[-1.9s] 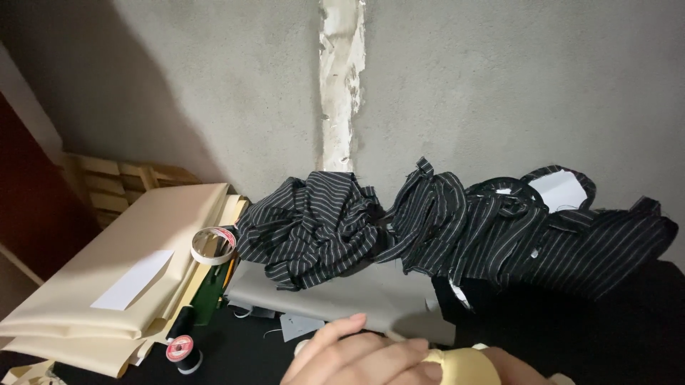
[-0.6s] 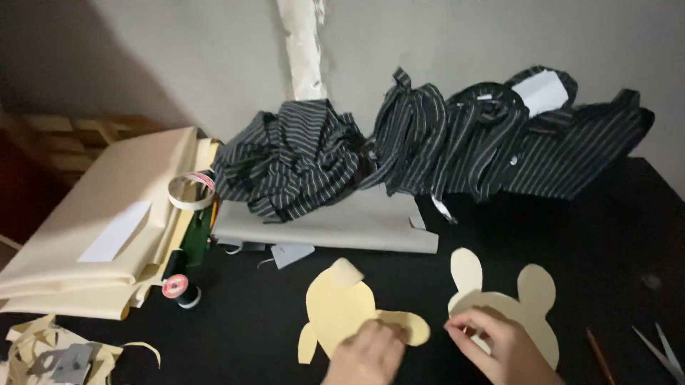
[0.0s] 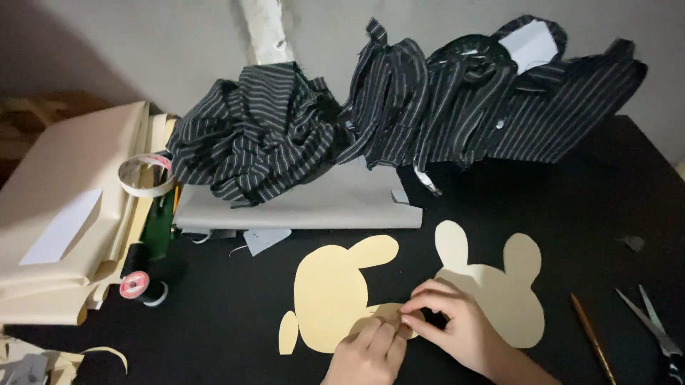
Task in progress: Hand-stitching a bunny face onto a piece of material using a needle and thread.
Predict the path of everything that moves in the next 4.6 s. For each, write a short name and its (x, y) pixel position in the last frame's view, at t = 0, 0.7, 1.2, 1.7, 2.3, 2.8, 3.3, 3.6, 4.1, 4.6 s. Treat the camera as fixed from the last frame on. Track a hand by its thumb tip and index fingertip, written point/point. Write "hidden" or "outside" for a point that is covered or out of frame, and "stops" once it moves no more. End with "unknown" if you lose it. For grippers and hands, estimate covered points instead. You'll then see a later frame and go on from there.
yellow bunny-shaped cutout: (334, 294) (336, 290) (335, 284) (336, 283) (337, 282) (347, 281) (359, 280) (359, 280) (371, 296) (371, 292)
sewing needle with black thread: hidden hidden hidden hidden hidden hidden hidden (419, 327) (426, 344) (423, 345)
left hand: (403, 328)/(402, 327) (400, 320)/(401, 318) (402, 321)/(402, 320) (403, 320)/(402, 320) (401, 321)/(402, 321) (405, 324)/(407, 325) (401, 322)/(405, 319) (396, 319)/(406, 323) (410, 338)/(421, 346) (405, 339)/(420, 341)
right hand: (406, 318)/(401, 312) (405, 312)/(405, 314) (403, 311)/(404, 312) (406, 314)/(405, 314) (404, 315)/(406, 315) (417, 312)/(413, 316) (418, 321)/(412, 321) (424, 321)/(421, 326) (424, 334)/(428, 340) (419, 332)/(421, 340)

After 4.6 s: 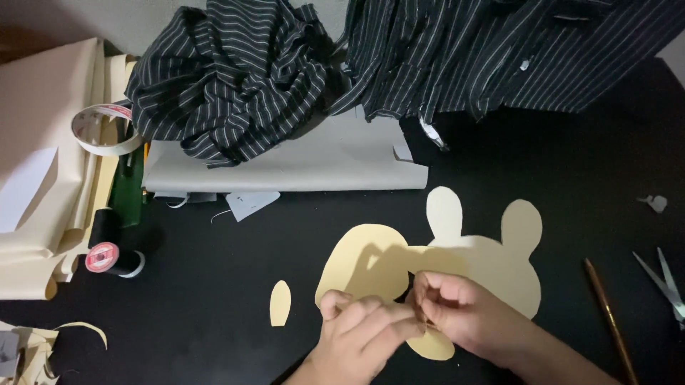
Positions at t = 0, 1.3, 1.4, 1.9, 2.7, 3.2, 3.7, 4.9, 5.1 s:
yellow bunny-shaped cutout: (366, 267) (371, 265) (371, 263) (375, 262) (373, 247) (371, 255) (369, 246) (377, 257) (374, 258)
sewing needle with black thread: (422, 321) (419, 318) (418, 316) (397, 281) (372, 239) (351, 229) (359, 197) (366, 208) (362, 208)
left hand: (405, 326)/(421, 324) (411, 322)/(426, 327) (404, 318)/(423, 324) (370, 287)/(382, 289) (361, 260)/(371, 269) (347, 255)/(352, 256) (343, 214)/(356, 217) (354, 224)/(365, 228) (348, 224)/(359, 227)
right hand: (417, 307)/(420, 316) (415, 303)/(421, 314) (416, 298)/(417, 307) (457, 232)/(449, 216) (450, 145)/(452, 143) (447, 152)/(446, 155) (445, 150)/(453, 147) (482, 120)/(464, 118) (474, 141)/(464, 138)

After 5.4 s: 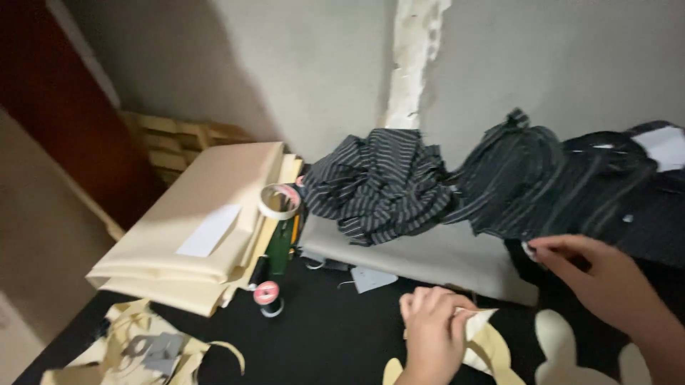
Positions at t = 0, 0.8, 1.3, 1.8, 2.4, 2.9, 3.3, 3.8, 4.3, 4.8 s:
yellow bunny-shaped cutout: (484, 344) (474, 334) (484, 337) (481, 340) (475, 340) (474, 352) (497, 361) (513, 361) stops
small gray scrap with cut-out holes: (162, 351) (162, 351) (162, 351) (161, 359) (133, 358) (177, 337) (551, 308) (519, 340) (514, 339) (514, 343)
sewing needle with black thread: (474, 299) hidden hidden hidden hidden hidden (482, 308) (524, 344) stops
left hand: (465, 305)/(471, 311) (456, 300)/(460, 296) (467, 303)/(475, 304) (468, 310)/(473, 311) (461, 309)/(466, 311) (455, 317)/(467, 318) (475, 320)/(479, 323) (512, 343)/(516, 352) (514, 346)/(519, 352) (513, 348)/(522, 353)
right hand: (539, 252)/(530, 252) (295, 295)/(298, 286) (259, 374)/(274, 364) (173, 348)/(192, 346) (153, 359)/(157, 363) (201, 338)/(209, 335) (560, 325)/(557, 324) (535, 346)/(526, 349) (535, 351)/(510, 349) (526, 360)/(504, 352)

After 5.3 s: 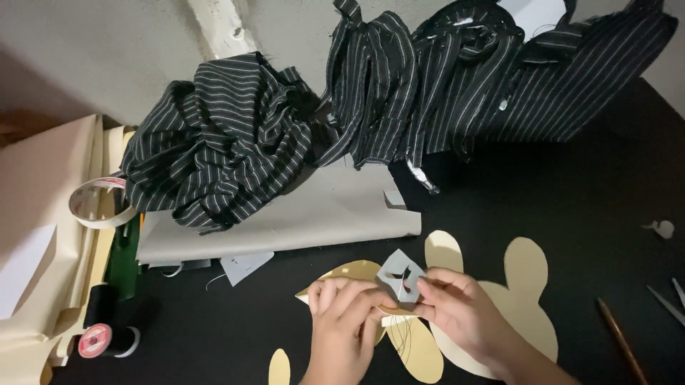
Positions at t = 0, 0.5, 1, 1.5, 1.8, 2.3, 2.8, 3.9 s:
yellow bunny-shaped cutout: (387, 321) (386, 321) (389, 323) (389, 321) (389, 321) (380, 296) (376, 294) (382, 295)
small gray scrap with cut-out holes: (401, 277) (403, 283) (406, 287) (401, 277) (408, 285) (414, 288) (411, 296) (438, 264)
sewing needle with black thread: (401, 288) (405, 298) (413, 295) (408, 304) (410, 295) (415, 304) (412, 308) (431, 291)
left hand: (383, 301)/(391, 303) (384, 303)/(394, 306) (387, 306)/(394, 308) (390, 302)/(390, 303) (388, 305)/(396, 308) (393, 309)/(407, 319) (394, 312)/(408, 323) (399, 315)/(414, 328)
right hand: (422, 282)/(404, 286) (419, 301)/(413, 296) (407, 308)/(416, 290) (410, 311)/(407, 271) (409, 311)/(405, 275) (414, 308)/(406, 281) (414, 313)/(401, 289) (433, 277)/(421, 273)

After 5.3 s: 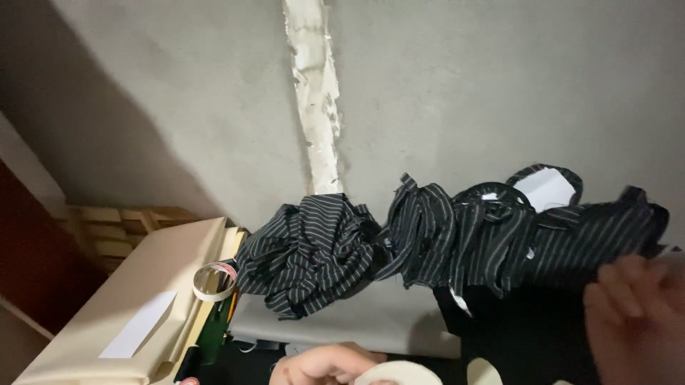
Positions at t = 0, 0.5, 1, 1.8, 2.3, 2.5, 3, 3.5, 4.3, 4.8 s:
yellow bunny-shaped cutout: (398, 375) (382, 360) outside outside outside outside outside (374, 379) (426, 377) (463, 376)
small gray scrap with cut-out holes: hidden hidden (509, 297) (491, 319) (475, 338) stops
sewing needle with black thread: hidden hidden (527, 309) (448, 352) (472, 361) (486, 366) (537, 265) (521, 294) (486, 360) outside
left hand: (397, 377)/(391, 369) (372, 367)/(373, 357) (387, 379)/(387, 367) outside (357, 379)/(358, 378) (295, 371)/(299, 352) (307, 360)/(308, 357) (362, 361)/(370, 353) (436, 383)/outside (420, 362)/(436, 358)

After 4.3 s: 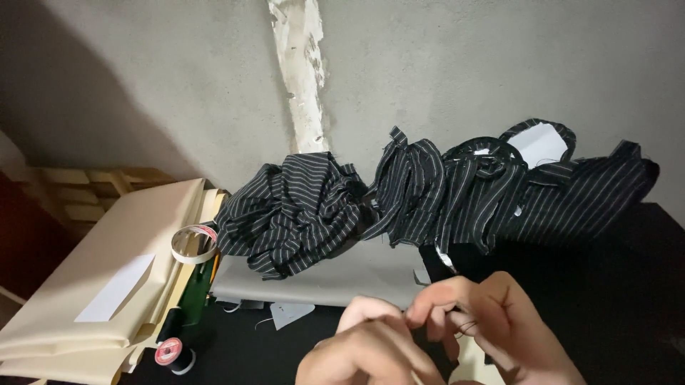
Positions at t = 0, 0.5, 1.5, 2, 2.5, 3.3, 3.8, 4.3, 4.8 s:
yellow bunny-shaped cutout: (400, 343) (438, 341) (336, 271) (330, 280) (402, 323) (427, 336) (434, 336) (438, 344) (431, 326)
sewing needle with black thread: (462, 323) (438, 352) hidden hidden hidden (460, 348) (458, 350) (455, 350) hidden
left hand: (407, 351)/(413, 365) (390, 331)/(410, 325) (328, 276)/(328, 272) (322, 280)/(325, 275) (395, 318)/(400, 325) (415, 332)/(425, 347) (421, 342)/(436, 348) (420, 352)/(437, 343) (419, 342)/(430, 326)
right hand: (443, 344)/(455, 339) (455, 350)/(515, 328) (594, 262)/(568, 266) unknown

